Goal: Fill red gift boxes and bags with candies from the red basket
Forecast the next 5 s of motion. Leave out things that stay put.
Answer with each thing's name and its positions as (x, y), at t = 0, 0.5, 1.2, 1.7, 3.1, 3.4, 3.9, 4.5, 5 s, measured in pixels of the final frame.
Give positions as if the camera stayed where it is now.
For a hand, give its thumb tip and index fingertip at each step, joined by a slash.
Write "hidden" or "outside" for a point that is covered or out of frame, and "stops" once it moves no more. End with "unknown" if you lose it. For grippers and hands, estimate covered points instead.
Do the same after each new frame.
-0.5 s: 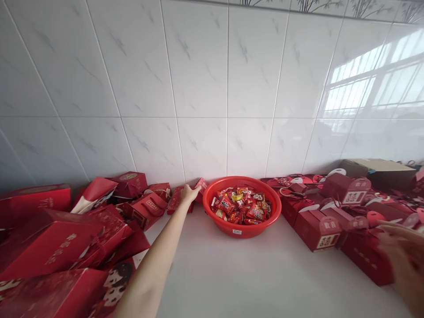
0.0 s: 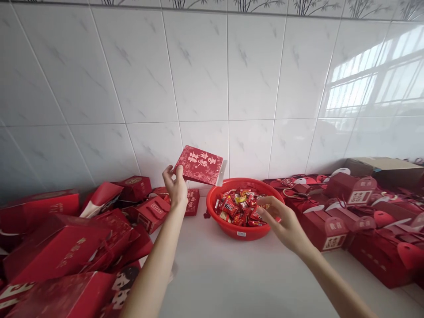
red patterned gift box with white flap: (213, 187) (234, 181) (238, 264) (239, 268) stops
yellow and purple wrapped candies: (241, 200) (241, 200) (241, 200) (241, 200) (252, 185) (266, 193) (268, 191) (264, 193) (259, 184)
right hand: (259, 207)/(258, 205) (262, 182)/(269, 198) (243, 233)/(267, 235) (252, 193)/(253, 199) (254, 188)/(257, 193) (262, 185)/(266, 190) (268, 184)/(269, 186) (259, 187)/(261, 188) (249, 193)/(253, 183)

